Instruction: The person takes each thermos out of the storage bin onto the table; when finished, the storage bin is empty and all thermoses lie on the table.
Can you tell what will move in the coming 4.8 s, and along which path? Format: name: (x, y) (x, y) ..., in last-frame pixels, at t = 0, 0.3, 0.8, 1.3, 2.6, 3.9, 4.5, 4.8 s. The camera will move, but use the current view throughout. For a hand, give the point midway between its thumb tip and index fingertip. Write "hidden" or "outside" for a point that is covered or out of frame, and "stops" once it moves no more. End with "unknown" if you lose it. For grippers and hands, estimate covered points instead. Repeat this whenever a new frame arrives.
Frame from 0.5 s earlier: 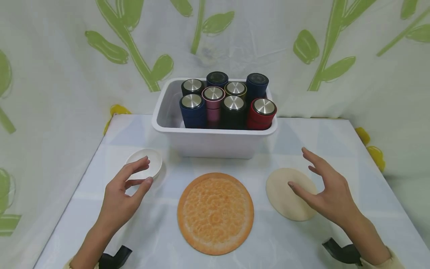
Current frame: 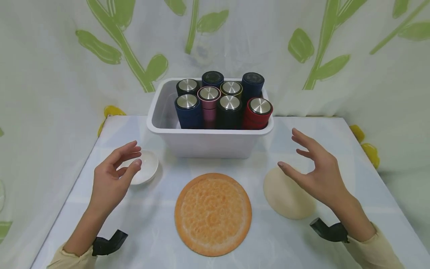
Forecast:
red thermos: (257, 115) (257, 115) (257, 115) (257, 115) (256, 116) (263, 104) (271, 90) (280, 78)
left hand: (136, 152) (136, 140) (134, 125) (137, 113) (150, 103) stops
right hand: (287, 151) (282, 138) (275, 122) (264, 111) (253, 110) (264, 89) (276, 65) (292, 46)

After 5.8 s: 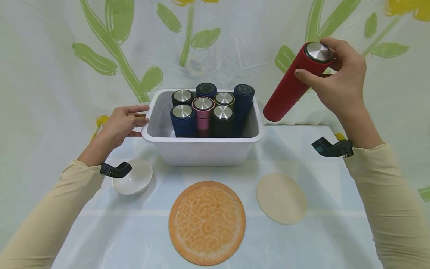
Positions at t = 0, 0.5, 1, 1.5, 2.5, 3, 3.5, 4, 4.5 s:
red thermos: (295, 84) (279, 99) (271, 107) (270, 108) (269, 107) (268, 112) stops
right hand: (308, 55) (287, 75) (275, 87) (271, 91) (271, 90) (272, 81) (268, 78) (257, 78) (244, 83)

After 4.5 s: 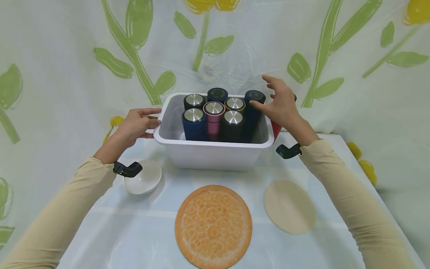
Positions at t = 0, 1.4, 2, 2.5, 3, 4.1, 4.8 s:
navy thermos with black lid: (251, 116) (251, 117) (254, 113) (257, 109) (261, 101) (281, 85) (309, 91)
right hand: (255, 88) (248, 100) (252, 95) (256, 90) (262, 82) (293, 68) (328, 78)

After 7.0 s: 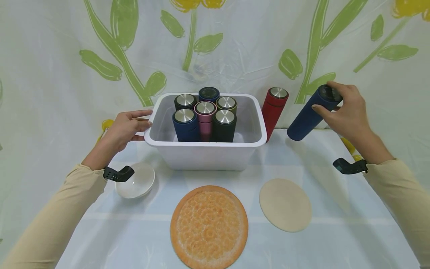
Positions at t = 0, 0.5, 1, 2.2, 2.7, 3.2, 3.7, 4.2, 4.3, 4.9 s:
navy thermos with black lid: (312, 113) (301, 115) (297, 114) (296, 123) stops
right hand: (321, 94) (311, 97) (305, 94) (311, 92) (310, 85) (308, 83) (293, 89) (277, 96) (274, 98) (253, 110)

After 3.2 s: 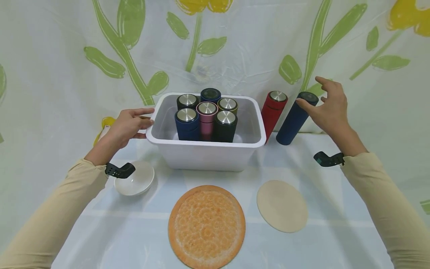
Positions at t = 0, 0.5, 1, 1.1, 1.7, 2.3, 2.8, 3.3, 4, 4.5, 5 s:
black thermos with silver lid: (224, 128) (224, 128) (224, 128) (224, 128) (224, 128) (224, 128) (224, 128) (225, 127) (235, 127) (244, 125) (252, 122)
right hand: (307, 88) (293, 93) (277, 99) (274, 101) (254, 112) (235, 119) (224, 119) (222, 121) (234, 120) (244, 118) (255, 112)

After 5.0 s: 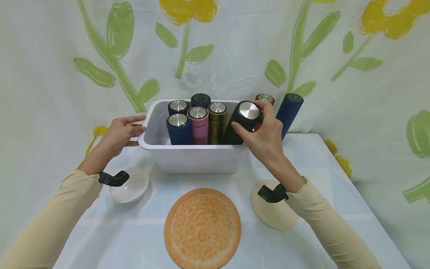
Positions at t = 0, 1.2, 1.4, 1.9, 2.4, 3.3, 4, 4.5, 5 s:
black thermos with silver lid: (241, 123) (259, 108) (262, 105) (268, 103) (285, 102) (320, 106) (334, 105) (337, 109) (338, 111)
right hand: (243, 114) (273, 93) (278, 90) (286, 90) (305, 90) (343, 92) (358, 91) stops

